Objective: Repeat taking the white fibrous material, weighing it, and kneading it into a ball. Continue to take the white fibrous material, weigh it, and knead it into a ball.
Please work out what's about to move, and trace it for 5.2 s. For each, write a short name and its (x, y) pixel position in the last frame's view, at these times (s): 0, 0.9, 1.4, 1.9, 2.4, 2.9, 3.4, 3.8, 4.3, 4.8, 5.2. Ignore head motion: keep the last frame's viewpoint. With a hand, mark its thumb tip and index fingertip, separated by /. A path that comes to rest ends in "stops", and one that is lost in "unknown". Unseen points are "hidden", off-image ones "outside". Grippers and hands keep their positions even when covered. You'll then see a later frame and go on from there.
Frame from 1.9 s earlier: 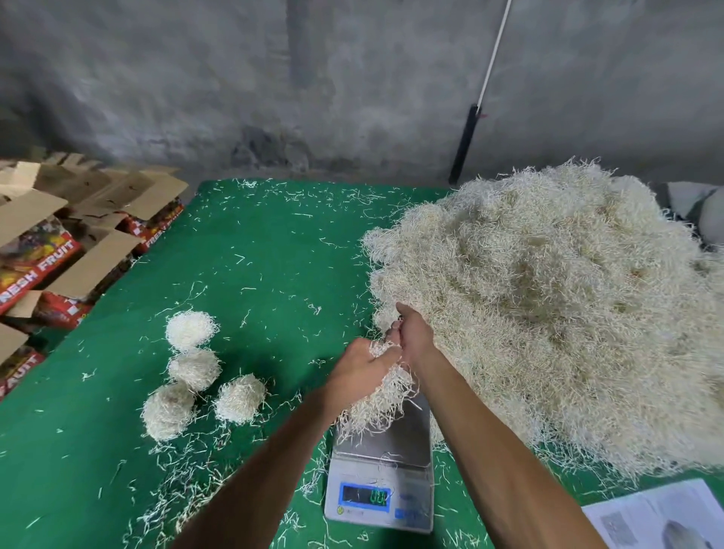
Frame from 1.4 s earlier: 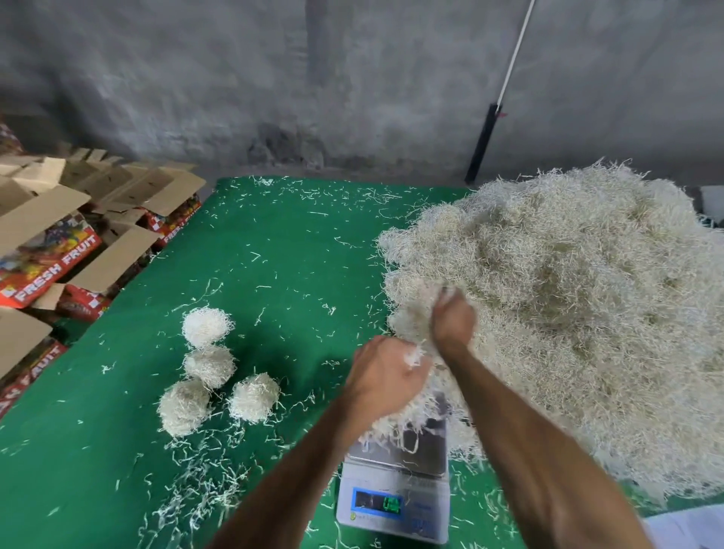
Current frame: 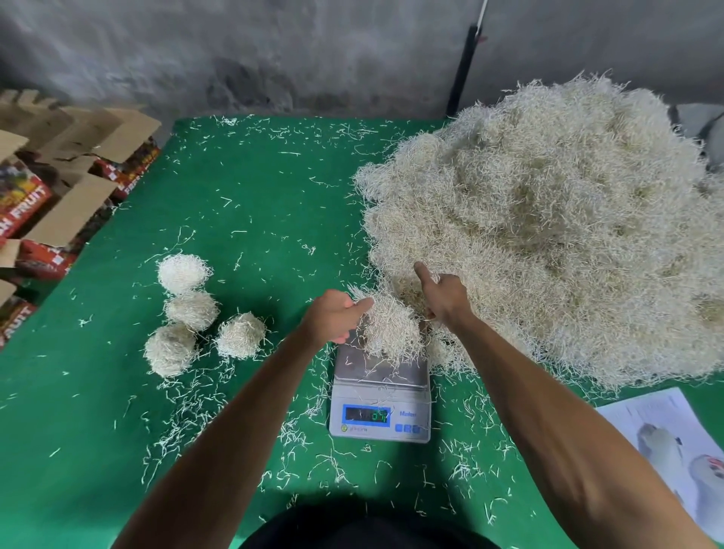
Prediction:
ball of white fibrous shreds: (390, 329) (390, 329) (390, 329) (397, 331) (384, 282) (347, 274) (302, 284) (274, 274) (238, 255) stops
left hand: (371, 299)/(355, 320) (390, 277)/(386, 274) (397, 273)/(398, 266) (424, 330)/(400, 273) (377, 264)/(382, 261) (341, 250)/(362, 261) (302, 265)/(312, 265) (235, 256)/(244, 247) (218, 271)/(226, 274) (363, 251)/(373, 253) (392, 245)/(396, 249)
right hand: (416, 264)/(428, 290) (420, 259)/(416, 285) (399, 252)/(393, 283) (414, 257)/(430, 243) (387, 260)/(401, 254) (351, 277)/(344, 253) (288, 274)/(265, 247) (229, 256)/(218, 241) (262, 250)/(263, 243) (405, 262)/(414, 243) (410, 289)/(431, 256)

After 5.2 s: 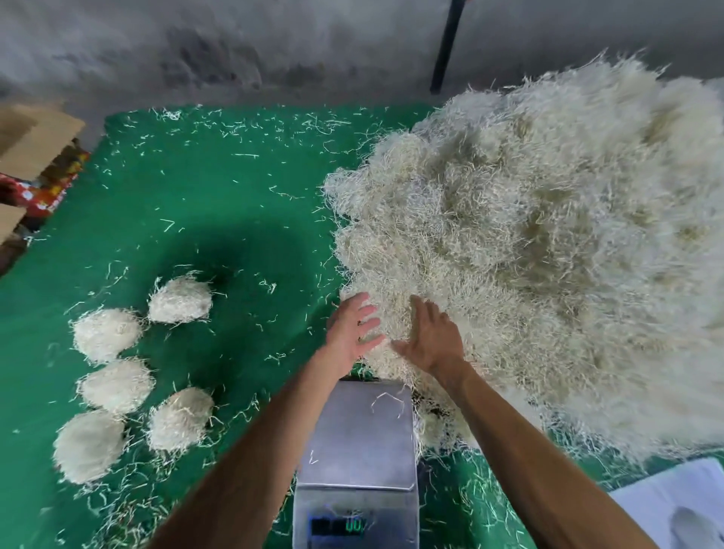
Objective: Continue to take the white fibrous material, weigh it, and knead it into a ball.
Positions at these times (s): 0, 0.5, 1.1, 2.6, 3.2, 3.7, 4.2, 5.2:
ball of white fibrous shreds: hidden (392, 292) (388, 275) (339, 458) (339, 458) (345, 451) (350, 428) (308, 452)
left hand: (365, 297)/(371, 296) (365, 287)/(369, 279) (376, 248)/(363, 249) (287, 428)/(276, 407) (275, 426)/(277, 410) (329, 434)/(269, 387) (361, 453)/(369, 392) (341, 407)/(322, 370)
right hand: (391, 341)/(416, 297) (402, 248)/(421, 214) (435, 220)/(471, 190) (450, 401)/(446, 391) (442, 395)/(436, 398) (392, 418)/(439, 393) (376, 451)/(372, 384) (483, 354)/(497, 353)

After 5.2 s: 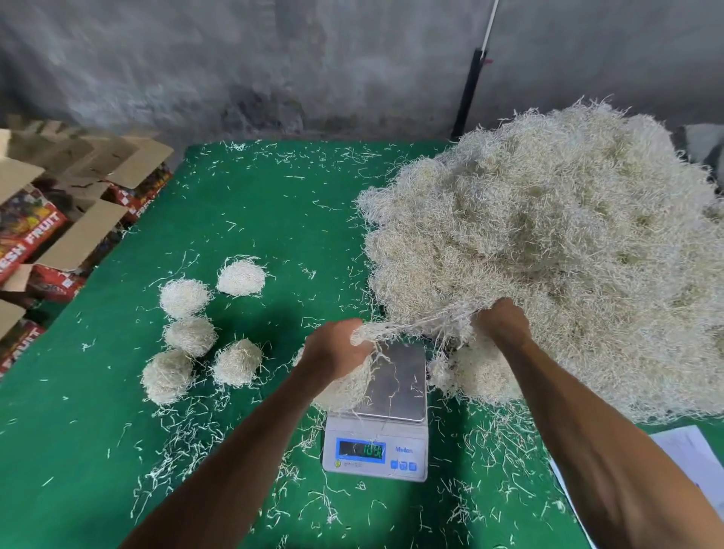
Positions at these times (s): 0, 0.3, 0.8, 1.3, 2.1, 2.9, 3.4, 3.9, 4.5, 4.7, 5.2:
ball of white fibrous shreds: (343, 374) (334, 377) (387, 375) (381, 376) (381, 376) (377, 361) (351, 353) (349, 346) (370, 358) (367, 353) (340, 373)
left hand: (370, 342)/(355, 319) (359, 342)/(339, 322) (382, 337)/(363, 342) (359, 350)/(340, 375) (354, 354)/(333, 380) (377, 357)/(376, 354) unknown
right hand: (483, 319)/(496, 321) (478, 289)/(477, 306) (485, 283)/(489, 298) (441, 337)/(435, 348) (431, 341)/(425, 360) (412, 320)/(431, 348) (480, 301)/(479, 310) (455, 314)/(453, 327) (453, 341)/(450, 351) (408, 339)/(407, 353) (431, 268)/(410, 279)

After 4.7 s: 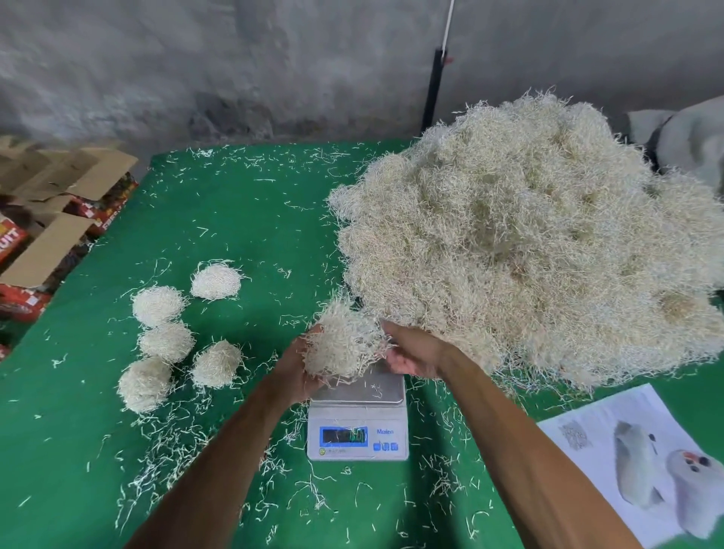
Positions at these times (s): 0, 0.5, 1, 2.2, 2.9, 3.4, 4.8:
ball of white fibrous shreds: (343, 341) (318, 363) (352, 364) stops
left hand: (321, 351)/(330, 344) (293, 361)/(298, 349) (328, 339)/(322, 359) (315, 354)/(298, 382) (348, 340)/(339, 349) (386, 305)/(380, 310) (352, 232)/(349, 233)
right hand: (382, 325)/(382, 339) (398, 255)/(379, 267) (360, 344)/(384, 362) (376, 325)/(392, 348) (376, 350)/(373, 352) (428, 287)/(440, 267) (442, 242)/(450, 256)

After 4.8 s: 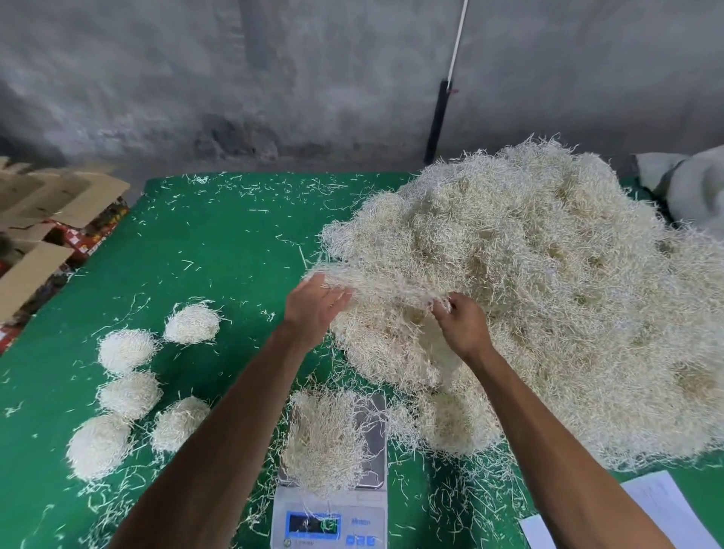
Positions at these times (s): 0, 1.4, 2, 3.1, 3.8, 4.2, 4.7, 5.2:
ball of white fibrous shreds: (326, 439) (326, 439) (326, 439) (331, 435) (257, 353) (270, 347) (292, 332) (243, 331)
left hand: (333, 289)/(331, 286) (314, 414)/(293, 423) (296, 428)/(280, 383) (302, 394)/(297, 387) (233, 365)/(251, 368) (247, 349)/(269, 349) (272, 345)/(291, 357) (197, 319)/(210, 325)
right hand: (432, 302)/(441, 318) (375, 373)/(385, 378) (381, 407)/(371, 381) (330, 408)/(345, 426) (235, 380)/(239, 351) (223, 362)/(232, 349) (271, 306)/(275, 287) (208, 345)/(197, 315)

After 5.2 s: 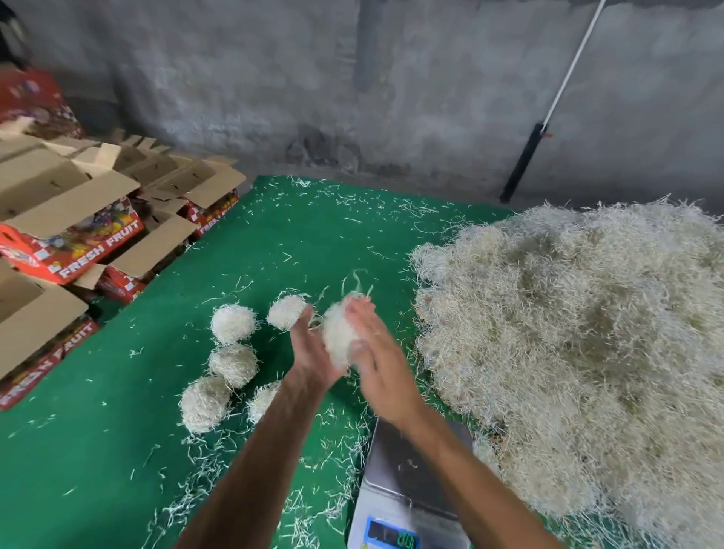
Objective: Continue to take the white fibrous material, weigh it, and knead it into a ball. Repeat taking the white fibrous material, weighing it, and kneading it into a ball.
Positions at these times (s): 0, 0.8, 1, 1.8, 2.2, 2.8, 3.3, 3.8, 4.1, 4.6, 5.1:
ball of white fibrous shreds: (343, 331) (297, 346) stops
clump of white fibrous shreds: hidden hidden hidden (473, 366) (471, 358) (461, 276) (462, 298) (394, 275) (374, 285) (416, 327) (424, 407)
left hand: (333, 312)/(344, 320) (251, 307)/(249, 305) (306, 328)/(309, 329) (473, 348)/(435, 323) (457, 343)/(452, 322) (427, 314)/(417, 273) (481, 277)/(462, 271) (406, 302)/(395, 269) (391, 310)/(382, 293) (427, 325)/(426, 333) (424, 382)/(421, 381)
right hand: (353, 339)/(344, 309) (310, 337)/(306, 312) (347, 353)/(347, 330) (474, 396)/(497, 363) (482, 377)/(496, 351) (472, 288)/(496, 273) (462, 313)/(481, 259) (492, 332)/(496, 312) (537, 331)/(557, 332) (522, 340)/(539, 334) (436, 388)/(456, 373)

